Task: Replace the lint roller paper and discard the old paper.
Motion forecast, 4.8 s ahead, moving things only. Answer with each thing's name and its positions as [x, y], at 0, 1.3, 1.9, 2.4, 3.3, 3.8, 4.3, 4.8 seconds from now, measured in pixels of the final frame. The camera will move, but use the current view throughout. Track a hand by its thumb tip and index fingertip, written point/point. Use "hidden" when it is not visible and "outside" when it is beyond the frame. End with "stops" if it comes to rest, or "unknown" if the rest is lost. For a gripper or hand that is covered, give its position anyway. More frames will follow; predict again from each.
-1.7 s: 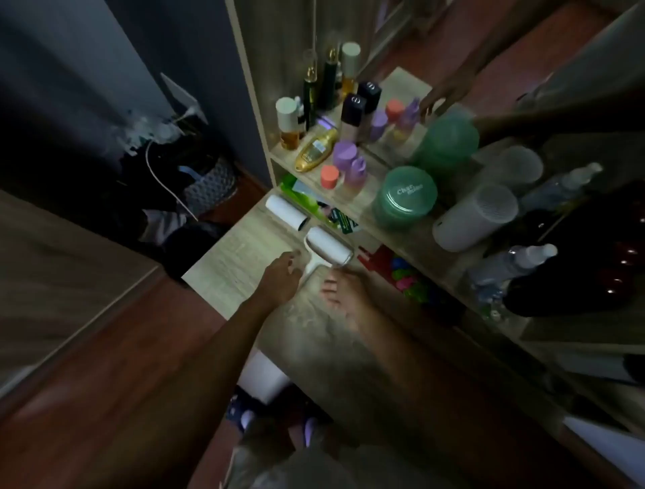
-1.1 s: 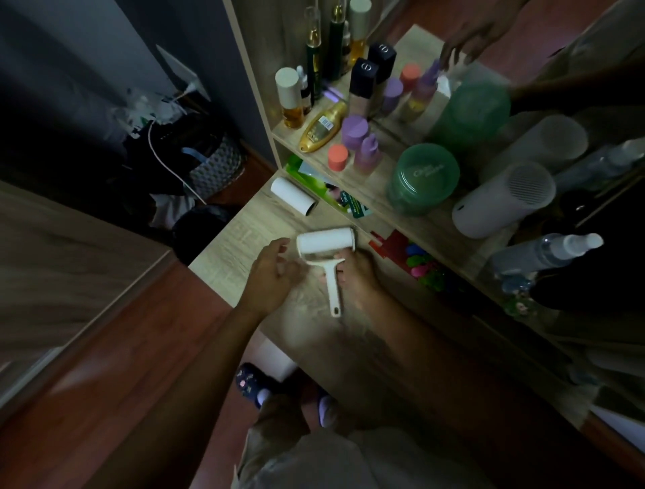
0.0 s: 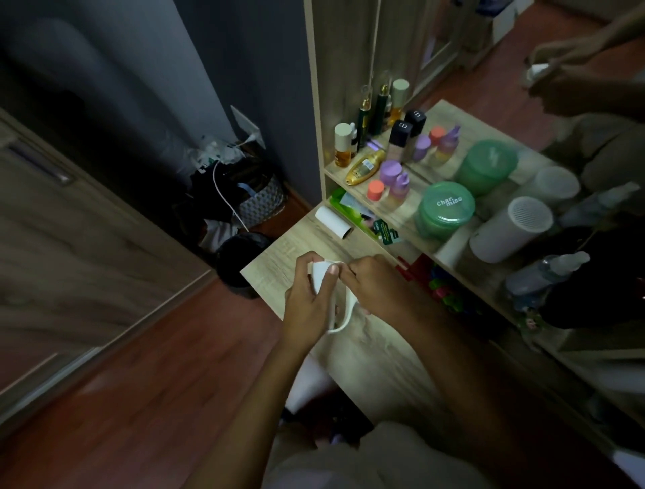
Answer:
white lint roller handle: [351, 299] [370, 314] [368, 324] [374, 323] stops
white lint paper roll: [322, 287] [335, 286] [341, 290] [346, 292] [320, 279] [315, 275] [322, 270] [312, 273]
round white roller end cap: hidden [334, 253] [341, 260] [348, 264] [350, 255] stops
round white roller end cap: hidden hidden hidden hidden [321, 304] [328, 297] [344, 297] [355, 288]
left hand: [332, 264]/[326, 262] [342, 262]/[332, 247] [346, 268]/[338, 253] [351, 272]/[346, 252] [319, 254]/[322, 254] [305, 254]/[307, 253] [312, 249]/[311, 248] [304, 252]/[302, 252]
right hand: [337, 262]/[354, 288] [370, 285]/[374, 310] [361, 297]/[370, 317] [368, 280]/[365, 287] [354, 263]/[351, 256] [352, 263]/[349, 266] [332, 294]/[335, 279] [356, 278]/[350, 271]

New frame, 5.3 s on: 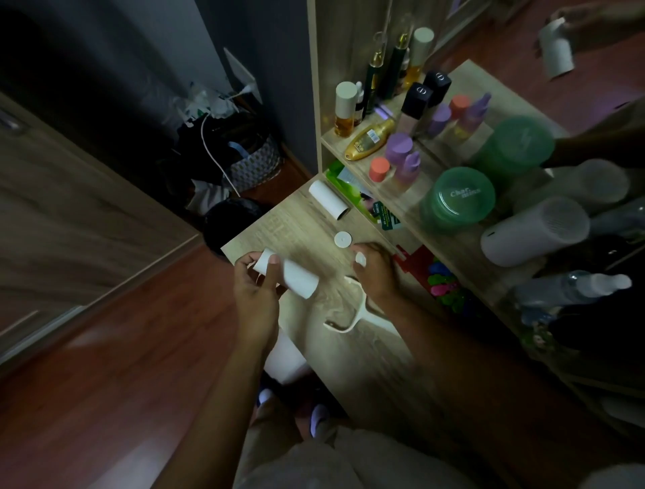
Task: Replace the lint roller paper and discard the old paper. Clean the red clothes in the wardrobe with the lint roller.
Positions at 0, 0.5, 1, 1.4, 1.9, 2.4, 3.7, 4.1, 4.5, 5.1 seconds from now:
white lint paper roll: [287, 274] [245, 282] [159, 253] [188, 238] [224, 245] [225, 236] hidden hidden hidden hidden
white lint paper roll: [329, 200] [329, 200] [329, 200] hidden hidden hidden [331, 206] [307, 229] [287, 252] [261, 252]
round white roller end cap: [343, 239] [343, 239] [343, 239] [343, 239] [343, 239] [343, 239] [343, 239] [341, 241] [317, 233] [275, 232]
left hand: [274, 259]/[268, 256] [227, 272]/[212, 258] [137, 253]/[141, 245] [177, 241]/[176, 235] [212, 252]/[214, 244] [212, 253]/[210, 245] [319, 217]/[333, 201] [302, 243]/[306, 218] [293, 267]/[287, 220] [274, 267]/[257, 207]
right hand: [355, 263]/[352, 246] [305, 260]/[304, 256] [182, 247]/[188, 244] [203, 237]/[208, 238] [236, 244]/[244, 242] [229, 251]/[234, 248] [357, 243]/[358, 244] [342, 253]/[340, 235] [316, 240]/[322, 234] [277, 244]/[281, 230]

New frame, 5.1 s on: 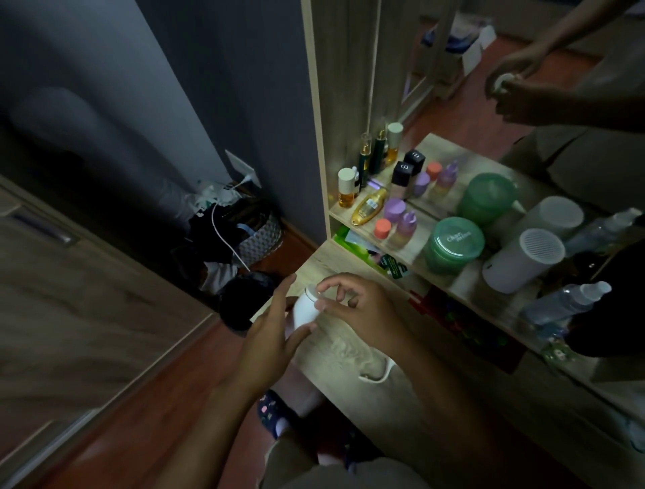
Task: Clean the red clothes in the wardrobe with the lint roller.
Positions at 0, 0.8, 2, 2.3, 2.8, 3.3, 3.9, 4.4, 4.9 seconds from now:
white lint paper roll: [304, 312] [313, 304] [319, 303] [318, 307] [315, 309] [319, 307] [324, 308] [338, 296] [331, 300]
round white roller end cap: [313, 292] [321, 286] [308, 289] [307, 297] [302, 301] [304, 299] [308, 296] [322, 277] hidden
round white roller end cap: hidden hidden [383, 307] [381, 307] [359, 306] [343, 313] [342, 317] [358, 316] [349, 320]
left hand: [317, 323]/[296, 274] [325, 315]/[310, 268] [321, 288]/[310, 292] [316, 293]/[322, 302] [312, 296]/[317, 306] [314, 290]/[315, 303] [320, 294]/[318, 301] [337, 286]/[319, 277] [334, 291]/[314, 279]
right hand: [318, 302]/[319, 290] [326, 300]/[323, 283] [382, 311]/[389, 291] [380, 312]/[381, 299] [363, 306]/[363, 298] [349, 313]/[352, 306] [349, 314]/[355, 309] [365, 312]/[369, 314] [387, 343]/[396, 359]

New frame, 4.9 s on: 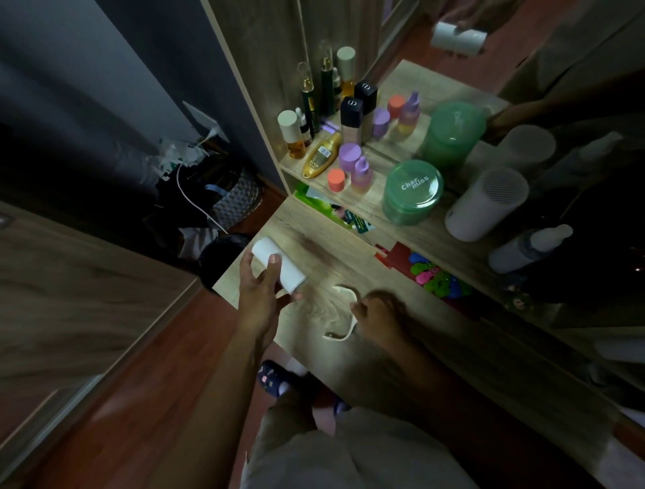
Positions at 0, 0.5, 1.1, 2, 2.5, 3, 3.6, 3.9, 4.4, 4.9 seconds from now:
white lint roller handle: [356, 315] [338, 300] [309, 279] [313, 283] [320, 289] [313, 281] [282, 289] [188, 298] outside outside
white lint paper roll: [278, 265] [260, 270] [269, 277] [273, 287] [284, 294] [281, 284] [252, 288] [171, 286] outside outside
round white roller end cap: [298, 285] [283, 290] hidden hidden hidden hidden hidden hidden hidden hidden
left hand: [277, 256]/[260, 244] [256, 263]/[250, 252] [257, 271]/[265, 251] [262, 279]/[272, 262] [280, 288]/[279, 267] [284, 280]/[263, 232] [255, 283]/[222, 225] [178, 283]/[143, 233] outside outside
right hand: [348, 302]/[362, 316] [339, 292]/[339, 304] [308, 258]/[327, 270] [307, 253]/[322, 275] [310, 254]/[327, 279] [305, 243]/[318, 265] [278, 248]/[291, 268] [202, 246]/[223, 268] outside outside

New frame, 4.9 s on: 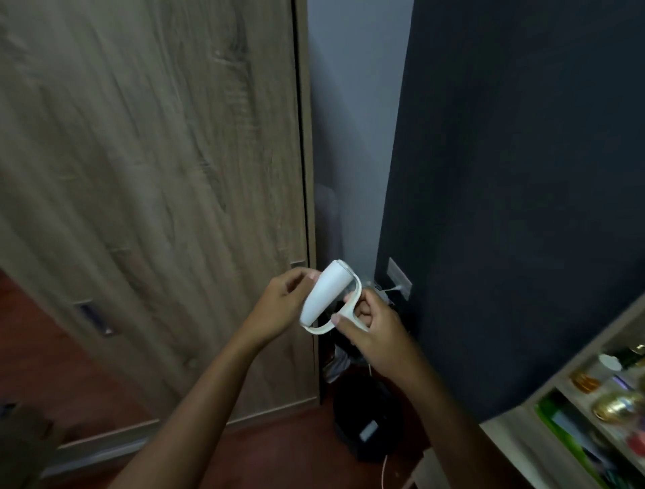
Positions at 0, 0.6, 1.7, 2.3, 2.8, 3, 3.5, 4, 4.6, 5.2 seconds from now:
white lint roller handle: [349, 313] [339, 272] [272, 257] [189, 237] [138, 245] [126, 245] [113, 242] [170, 213] [145, 178] [157, 224]
white lint paper roll: [326, 292] [326, 254] [257, 241] [175, 220] [122, 228] [110, 228] [96, 224] [154, 200] [122, 162] [134, 216]
wooden sliding wardrobe door: [171, 202] [207, 205] [106, 222] outside outside outside outside outside stops
red T-shirt: hidden hidden hidden [166, 204] [166, 204] [166, 204] [166, 204] [166, 204] [157, 211] [142, 212]
left hand: [314, 277]/[323, 283] [296, 268]/[292, 278] [219, 278]/[216, 289] [106, 209]/[46, 201] [49, 218]/outside [33, 220]/outside [28, 221]/outside [111, 204]/[88, 198] [109, 222]/[119, 231] [82, 213]/[100, 228]
right hand: [334, 315]/[342, 304] [332, 278]/[336, 261] [268, 263]/[270, 265] [182, 244]/[183, 246] [131, 252]/[131, 252] [118, 251]/[119, 253] [105, 248]/[105, 249] [165, 220]/[160, 227] [143, 184]/[140, 191] [161, 236]/[169, 241]

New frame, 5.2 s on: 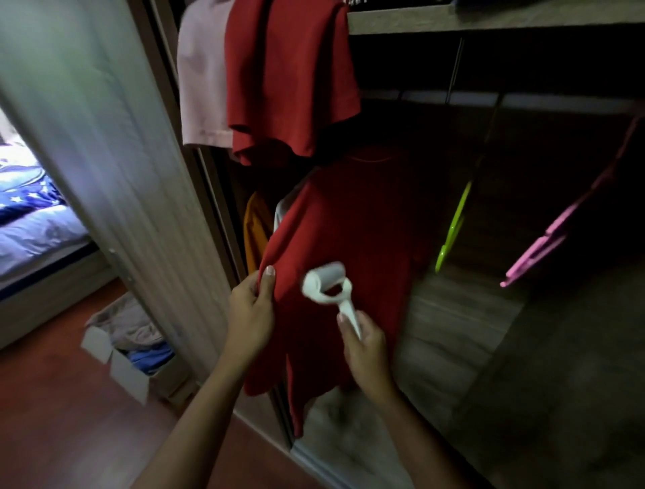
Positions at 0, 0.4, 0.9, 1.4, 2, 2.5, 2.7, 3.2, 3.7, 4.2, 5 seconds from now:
white lint roller handle: [344, 300] [338, 299] [371, 252] [326, 344] [366, 272] [354, 282] [403, 226] [348, 292] [383, 274] [342, 335] [335, 375]
white lint paper roll: [324, 278] [318, 270] [354, 225] [304, 332] [350, 253] [333, 274] [390, 199] [321, 280] [371, 254] [322, 328] [319, 366]
red T-shirt: [338, 267] [341, 273] [334, 272] [335, 269] [331, 267] [334, 265] [334, 268] [333, 264] [329, 264] [328, 262] [325, 257]
left hand: [269, 266]/[276, 296] [277, 269]/[288, 299] [272, 264]/[277, 298] [276, 260]/[275, 293] [270, 259]/[270, 294] [275, 261]/[273, 293] [271, 262]/[272, 298] [275, 259]/[272, 296] [276, 264]/[272, 294] [268, 260]/[267, 295] [260, 256]/[254, 294]
right hand: [340, 318]/[346, 335] [330, 313]/[331, 324] [365, 266]/[358, 274] [330, 355]/[329, 365] [365, 284]/[361, 291] [359, 294]/[357, 302] [399, 241]/[389, 245] [355, 302]/[349, 311] [380, 285]/[373, 293] [348, 341]/[344, 354] [338, 374]/[336, 391]

